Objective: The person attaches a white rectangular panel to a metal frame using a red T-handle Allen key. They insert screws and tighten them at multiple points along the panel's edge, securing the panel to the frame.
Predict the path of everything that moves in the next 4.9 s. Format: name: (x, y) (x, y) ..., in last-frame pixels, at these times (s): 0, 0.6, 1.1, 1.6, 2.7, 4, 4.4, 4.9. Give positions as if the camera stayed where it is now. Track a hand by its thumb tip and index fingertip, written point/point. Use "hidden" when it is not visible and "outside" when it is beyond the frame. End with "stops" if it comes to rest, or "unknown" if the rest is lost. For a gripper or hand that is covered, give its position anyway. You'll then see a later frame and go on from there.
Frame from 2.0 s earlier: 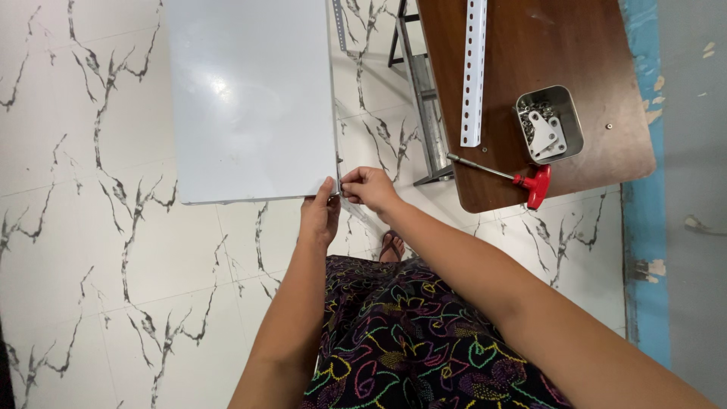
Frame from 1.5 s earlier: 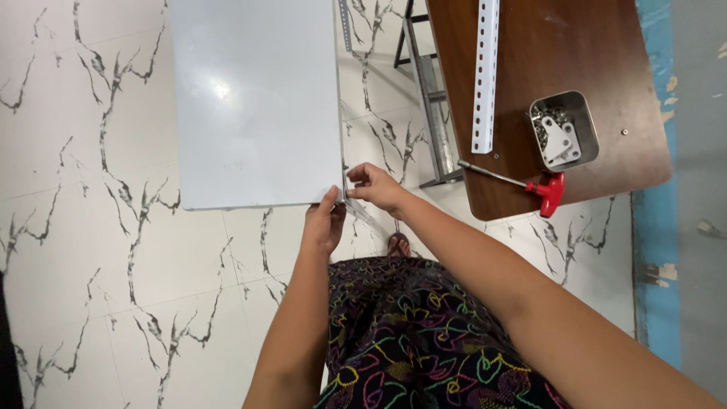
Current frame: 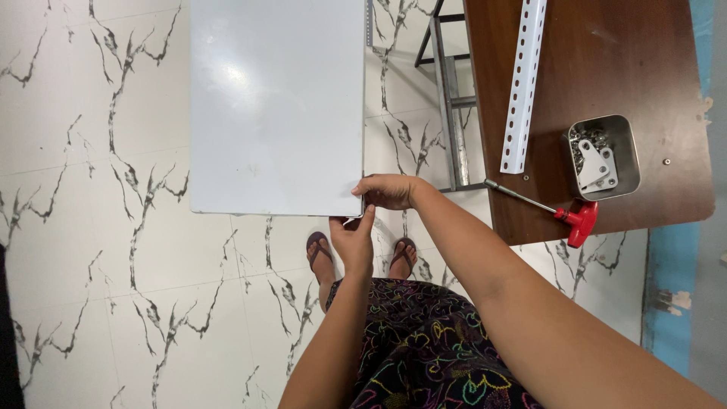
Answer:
left hand: (370, 207)/(351, 201) (369, 205)/(352, 204) (370, 204)/(356, 205) (367, 207)/(362, 205) (373, 209)/(364, 208) (369, 197)/(367, 190) (367, 204)/(369, 202) (353, 253)/(355, 247)
right hand: (353, 191)/(344, 196) (353, 186)/(345, 192) (352, 178)/(343, 190) (354, 181)/(343, 191) (366, 184)/(365, 200) (373, 222)/(380, 207) (367, 215)/(389, 182) (374, 211)/(388, 183)

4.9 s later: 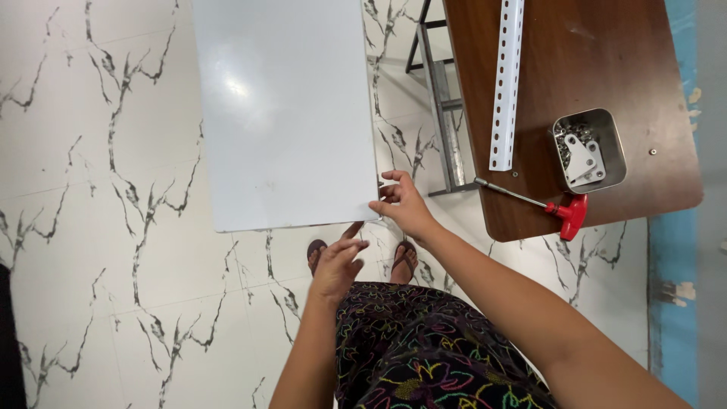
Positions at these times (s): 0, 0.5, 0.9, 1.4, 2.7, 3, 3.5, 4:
red T-handle wrench: (553, 209) (553, 209) (553, 209) (553, 209) (549, 200) (550, 202) (515, 222) (457, 199)
white triangular corner plate: hidden (390, 208) (396, 206) (581, 155) (574, 152) stops
left hand: (355, 247)/(356, 242) (371, 211)/(373, 203) (378, 200)/(380, 196) (375, 202)/(366, 205) (383, 211)/(374, 208) (379, 205)/(375, 205) (369, 203)/(370, 203) (352, 207)/(358, 212)
right hand: (372, 205)/(383, 177) (383, 212)/(381, 199) (386, 204)/(387, 198) (578, 153)/(588, 152) (546, 195)/(579, 189) (548, 201)/(583, 208) (528, 218)/(535, 214) (472, 181)/(468, 194)

